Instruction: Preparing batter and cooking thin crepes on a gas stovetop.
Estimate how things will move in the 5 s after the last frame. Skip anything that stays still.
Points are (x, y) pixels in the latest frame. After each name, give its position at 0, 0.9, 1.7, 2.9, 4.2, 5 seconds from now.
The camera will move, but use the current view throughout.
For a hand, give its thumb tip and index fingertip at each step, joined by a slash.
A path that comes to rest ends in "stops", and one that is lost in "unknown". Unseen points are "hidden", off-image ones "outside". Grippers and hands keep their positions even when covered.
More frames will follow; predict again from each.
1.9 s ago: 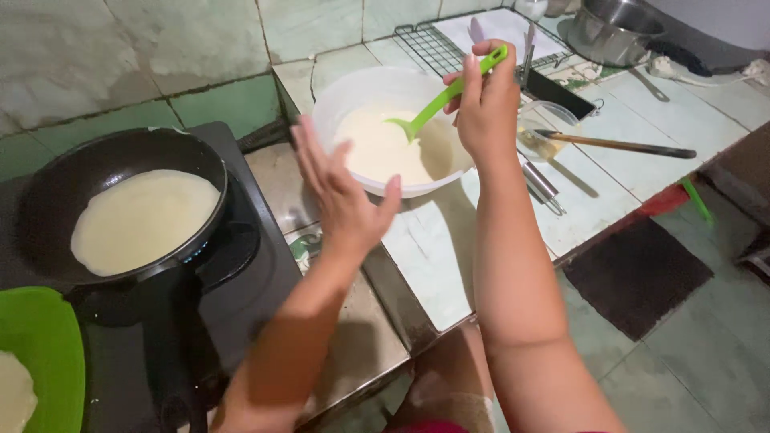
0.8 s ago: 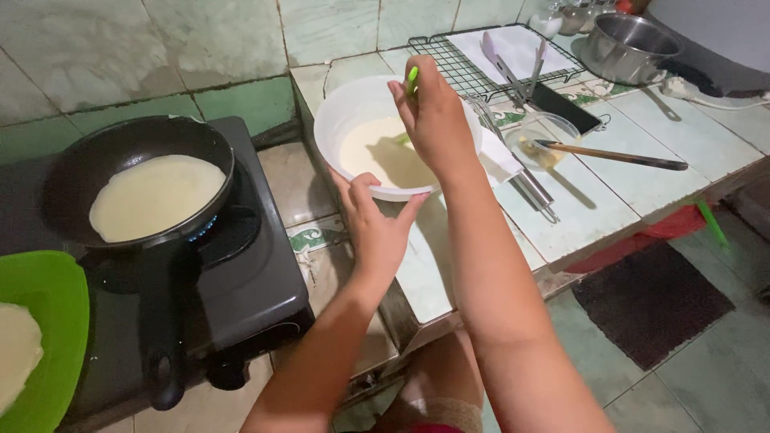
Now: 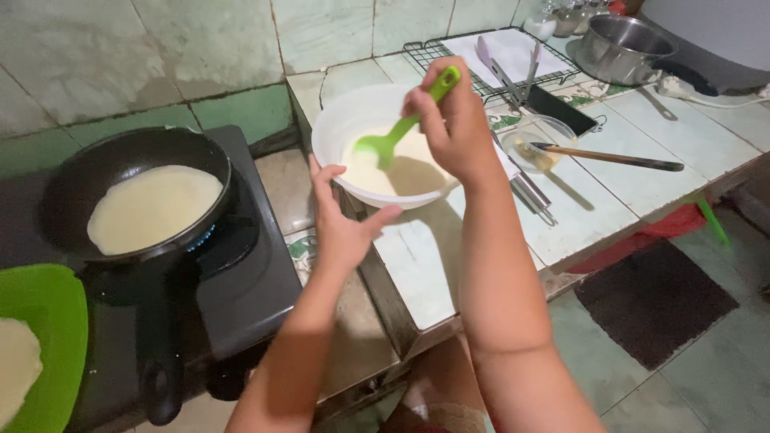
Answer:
green plastic ladle: (403, 124) (391, 111) (435, 136) (429, 105) (422, 125) (390, 132)
left hand: (399, 210)/(342, 166) (430, 219)/(381, 190) (392, 208)/(333, 159) (420, 207)/(361, 183) (418, 210)/(357, 185) (421, 220)/(384, 191)
right hand: (416, 95)/(426, 83) (401, 94)/(411, 80) (478, 72)/(473, 74) (454, 88)/(471, 75) (430, 89)/(449, 88) (380, 130)/(388, 119)

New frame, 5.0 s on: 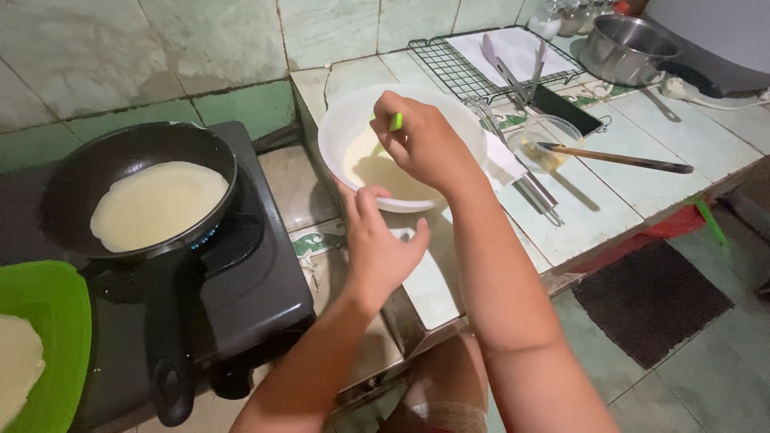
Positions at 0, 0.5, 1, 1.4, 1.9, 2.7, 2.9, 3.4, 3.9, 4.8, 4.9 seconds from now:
green plastic ladle: (390, 132) (383, 133) (412, 115) (388, 127) (420, 123) (393, 144) (415, 130) (386, 129) (412, 138) (422, 146) (430, 141)
white plastic mixing bowl: (401, 147) (405, 144) (401, 147) (406, 151) (407, 154) (411, 156) (411, 160) (413, 155) (410, 156) (408, 163) (407, 181)
left hand: (421, 222)/(384, 193) (339, 192)/(339, 164) (421, 194)/(340, 181) (375, 191)/(345, 154) (355, 179)/(325, 160) (348, 176)/(353, 157) (348, 185)/(337, 157) (401, 202)/(339, 175) (335, 154)/(348, 128) (364, 207)/(327, 183) (406, 302)/(359, 242)
right hand: (380, 130)/(388, 119) (396, 130)/(400, 125) (420, 108)/(425, 96) (394, 122)/(399, 118) (429, 111)/(438, 108) (408, 137)/(421, 135) (433, 131)/(443, 124) (395, 133)/(394, 124) (430, 126)/(436, 118) (446, 105)/(449, 89) (453, 100)/(455, 81)

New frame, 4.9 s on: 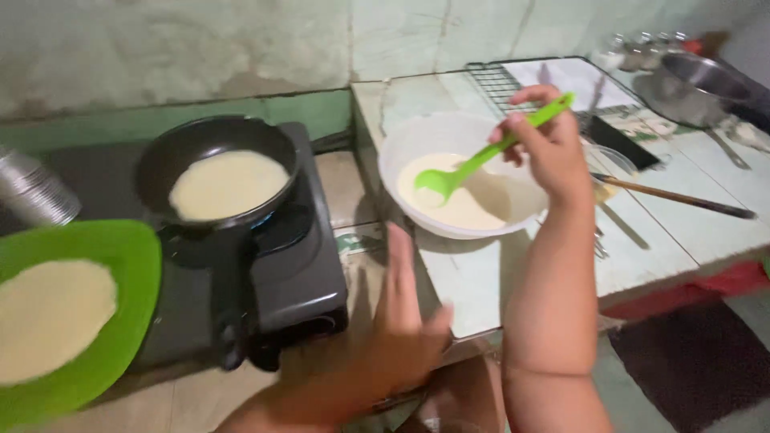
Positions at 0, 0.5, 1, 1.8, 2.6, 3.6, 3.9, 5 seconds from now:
green plastic ladle: (486, 154) (506, 152) (522, 153) (500, 179) stops
left hand: (442, 304)/(406, 240) outside (33, 286)/(17, 288) (195, 242)/(204, 254) (261, 245)/(280, 253) (260, 248)/(263, 265) stops
right hand: (510, 119)/(513, 102) (585, 120)/(592, 117) (618, 128)/(614, 137) (358, 144)/(389, 177) (365, 180)/(387, 206) (367, 182)/(392, 211) stops

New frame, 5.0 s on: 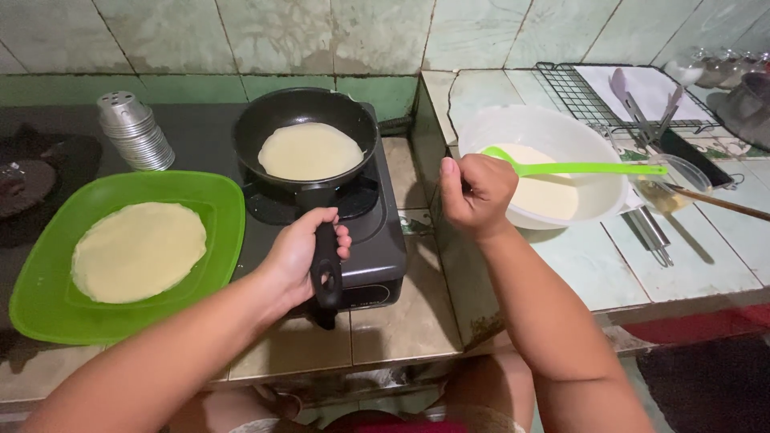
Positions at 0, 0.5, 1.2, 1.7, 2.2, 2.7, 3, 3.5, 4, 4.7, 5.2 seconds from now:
left hand: (333, 210)/(338, 224) (310, 212)/(339, 234) (104, 372)/(135, 342) (65, 366)/(113, 361) (73, 372)/(111, 355) (120, 345)/(154, 338) (219, 240)/(222, 230) (269, 149)/(287, 127) (257, 139)/(244, 153) (253, 181)/(265, 237) (293, 189)/(333, 245)
right hand: (448, 157)/(465, 188) (429, 121)/(440, 134) (351, 95)/(355, 87) (357, 106)/(359, 97) (400, 42)/(403, 39) (348, 58)/(357, 48) (358, 74)/(330, 64) (379, 163)/(378, 155) (392, 180)/(375, 161) (378, 179)/(403, 203) (379, 179)/(404, 202)

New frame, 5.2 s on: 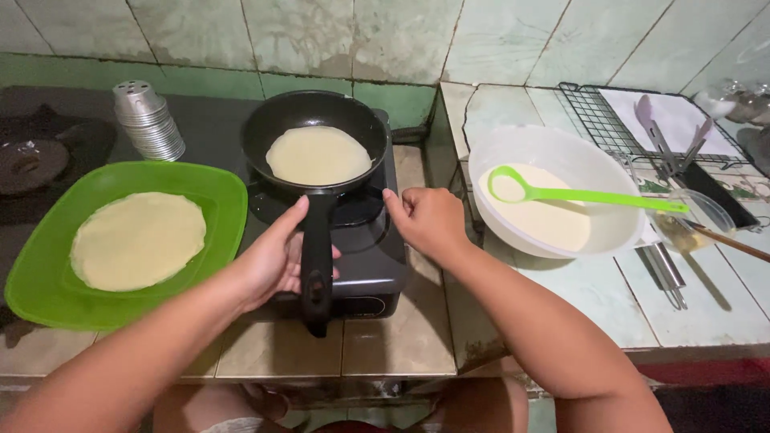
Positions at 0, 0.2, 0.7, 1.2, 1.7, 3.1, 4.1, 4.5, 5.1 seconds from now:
green plastic ladle: (580, 195) (580, 195) (580, 195) (580, 195) (580, 195) (580, 195) (568, 201) (585, 196) (598, 217)
black frying pan: (315, 143) (312, 144) (311, 145) (311, 145) (210, 124) (1, 171) (373, 123) (381, 156) (405, 166)
thin pale crepe: (318, 155) (318, 155) (318, 155) (318, 155) (226, 137) (169, 233) stops
left hand: (299, 199)/(335, 257) (311, 208)/(341, 250) (330, 223)/(337, 235) (335, 219)/(351, 224) (194, 257)/(175, 281) outside (367, 263)/(355, 278) (346, 269)/(335, 286) (366, 266)/(360, 279)
right hand: (386, 195)/(410, 220) (387, 194)/(410, 220) (385, 195)/(410, 220) (385, 193)/(411, 220) (388, 193)/(411, 214) (394, 195)/(418, 218) (597, 216)/(599, 198) (620, 208)/(613, 193) (609, 218)/(595, 204)

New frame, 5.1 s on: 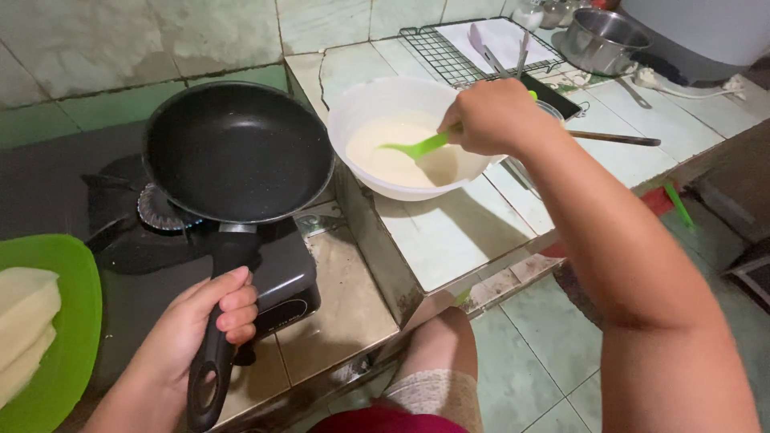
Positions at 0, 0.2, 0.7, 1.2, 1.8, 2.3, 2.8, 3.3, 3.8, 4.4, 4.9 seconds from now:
green plastic ladle: (443, 140) (465, 137) (437, 112) (440, 148) (442, 111) (442, 131) (443, 108) (431, 105) (427, 100) (418, 102) (412, 101)
black frying pan: (239, 153) (242, 154) (242, 157) (239, 151) (219, 152) (227, 162) (226, 162) (237, 173) (240, 168) (229, 160) (222, 153)
left hand: (238, 272)/(237, 287) (240, 275)/(233, 292) (242, 277)/(239, 293) (246, 263)/(246, 276) (225, 265)/(223, 278) (225, 273)/(226, 285) (223, 277)/(224, 288) (230, 284)/(231, 297) (235, 280)/(237, 291) (230, 273)/(234, 284) (234, 256)/(213, 297)
right hand: (457, 138)/(444, 128) (479, 136)/(470, 132) (462, 105)/(463, 109) (465, 146)/(455, 141) (472, 104)/(459, 103) (471, 129)/(462, 118) (479, 97)/(477, 93) (468, 91)/(466, 89) (462, 83)/(463, 83) (455, 86)/(454, 85) (453, 90)/(450, 84)

